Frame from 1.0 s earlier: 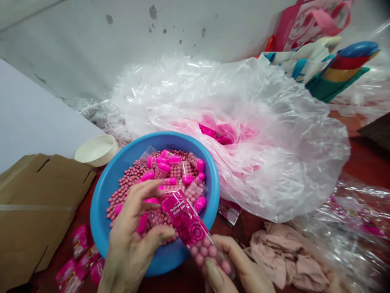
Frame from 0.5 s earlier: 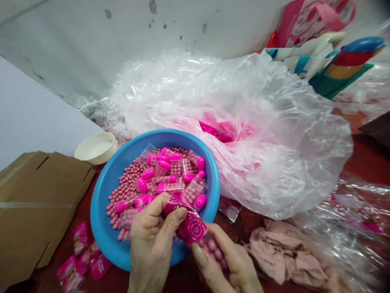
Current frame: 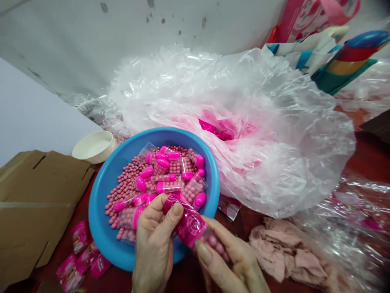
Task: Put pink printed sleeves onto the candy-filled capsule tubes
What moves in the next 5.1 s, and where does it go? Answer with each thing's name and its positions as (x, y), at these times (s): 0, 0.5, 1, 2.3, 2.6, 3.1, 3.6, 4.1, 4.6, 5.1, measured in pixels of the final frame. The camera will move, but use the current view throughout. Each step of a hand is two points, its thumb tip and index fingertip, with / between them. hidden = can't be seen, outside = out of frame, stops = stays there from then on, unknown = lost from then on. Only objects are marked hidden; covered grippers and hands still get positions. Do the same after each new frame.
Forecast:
pink printed sleeve: (185, 219) (183, 216) (167, 205) (146, 238) (150, 237) (151, 236) (148, 242) (136, 229) (153, 241) (138, 226)
clear candy tube with pink cap: (208, 239) (208, 240) (219, 232) (171, 209) stops
left hand: (186, 202)/(180, 201) (179, 199)/(173, 201) (167, 198)/(153, 181) (150, 244)/(145, 235) (152, 243)/(153, 231) (155, 243)/(160, 227) (140, 226)/(148, 218) (131, 214)/(134, 211) (147, 225)/(147, 218) (131, 220)/(137, 212)
right hand: (197, 240)/(185, 220) (199, 244)/(193, 217) (209, 229)/(206, 211) (171, 240)/(167, 231) (163, 249)/(162, 239) (174, 240)/(166, 234) (159, 251)/(170, 274) (193, 237)/(198, 268) (168, 242)/(155, 227) (221, 218)/(208, 200)

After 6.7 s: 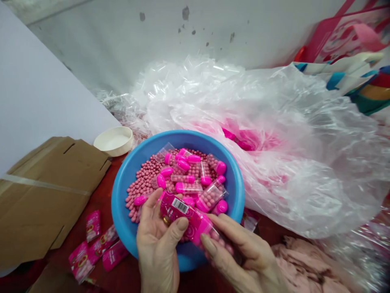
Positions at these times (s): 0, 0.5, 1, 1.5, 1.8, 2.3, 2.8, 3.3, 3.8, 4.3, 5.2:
pink printed sleeve: (182, 216) (185, 207) (187, 204) (175, 210) (211, 229) (212, 228) (211, 229) (209, 231) (212, 231) (211, 228) (214, 228)
clear candy tube with pink cap: (213, 238) (216, 235) (213, 231) (257, 234) (249, 194) (215, 195) (211, 192) (217, 187) (220, 192) (217, 193) (230, 196)
left hand: (183, 211)/(161, 191) (200, 211)/(200, 205) (192, 201)/(203, 201) (194, 208)/(201, 207) (220, 224)/(229, 223) (218, 228)/(234, 230) (223, 232)/(239, 221) (226, 235)/(231, 252) (221, 241)/(222, 238) (219, 234)/(224, 227) (219, 231)/(231, 233)
right hand: (203, 238)/(199, 223) (202, 237)/(204, 217) (204, 236)/(211, 213) (260, 220)/(255, 202) (249, 184)/(242, 172) (215, 189)/(220, 178) (214, 181)/(210, 175) (220, 176)/(208, 174) (230, 182)/(216, 182) (224, 185)/(215, 183) (235, 192)/(231, 183)

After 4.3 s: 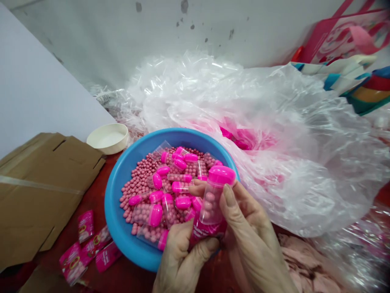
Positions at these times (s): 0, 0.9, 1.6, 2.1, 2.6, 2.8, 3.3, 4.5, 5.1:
pink printed sleeve: (207, 229) (211, 229) (212, 231) (207, 232) (207, 229) (205, 230) (204, 242) (200, 235) (195, 238)
clear candy tube with pink cap: (215, 195) (229, 198) (223, 201) (210, 202) (218, 209) (215, 209) (217, 219) (211, 231) (202, 233)
left hand: (215, 235)/(220, 227) (215, 231)/(228, 234) (216, 234)/(227, 239) (213, 236)/(214, 220) (205, 229)/(201, 216) (200, 228)/(195, 212) (206, 231)/(213, 213) (208, 232)/(209, 225) (181, 234)/(183, 205)
right hand: (222, 186)/(213, 183) (233, 193)/(229, 184) (223, 197)/(218, 188) (214, 199)/(212, 192) (215, 206)/(221, 185) (214, 207)/(219, 187) (218, 215)/(225, 197) (221, 232)/(227, 218) (216, 228)/(215, 214)

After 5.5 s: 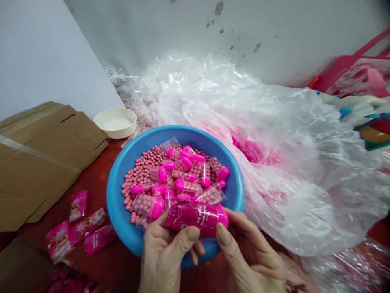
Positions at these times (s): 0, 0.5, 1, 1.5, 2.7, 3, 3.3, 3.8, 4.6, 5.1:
pink printed sleeve: (193, 218) (196, 216) (195, 209) (194, 204) (205, 222) (207, 221) (210, 244) (212, 248) (220, 247) (223, 245)
clear candy tube with pink cap: (203, 218) (204, 219) (199, 214) (198, 208) (209, 226) (211, 225) (217, 246) (217, 249) (223, 247) (225, 244)
left hand: (201, 224)/(199, 230) (201, 220)/(199, 230) (192, 203)/(196, 223) (195, 201)/(197, 223) (200, 207)/(190, 202) (193, 210)/(185, 210) (193, 244)/(186, 252) (192, 229)/(195, 233) (224, 250)/(230, 244) unknown
right hand: (221, 226)/(226, 213) (214, 235)/(225, 222) (214, 229)/(220, 210) (212, 221)/(210, 205) (211, 253)/(222, 218) (214, 243)/(222, 220) (218, 257)/(222, 242) (219, 263)/(221, 246) (222, 260)/(224, 232) (229, 255)/(219, 231)

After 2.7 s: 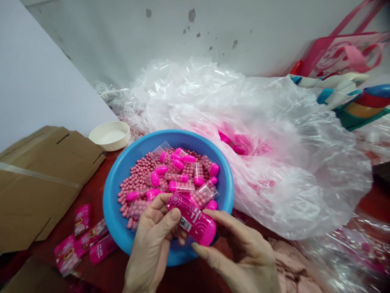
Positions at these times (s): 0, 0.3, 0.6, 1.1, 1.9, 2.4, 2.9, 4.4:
pink printed sleeve: (191, 218) (192, 217) (193, 238) (199, 242) (203, 239) (203, 237) (197, 238) (202, 238)
clear candy tube with pink cap: (194, 221) (196, 220) (199, 239) (203, 242) (205, 240) (205, 236) (198, 234) (202, 232)
left hand: (183, 205)/(176, 202) (179, 209)/(172, 210) (174, 239)/(170, 247) (180, 226)/(181, 230) (206, 242)/(214, 236) unknown
right hand: (198, 247)/(206, 213) (200, 237)/(206, 214) (204, 250)/(205, 235) (207, 255)/(206, 239) (206, 252)/(203, 225) (210, 246)/(198, 225) (200, 238)/(205, 210) (212, 227)/(214, 212)

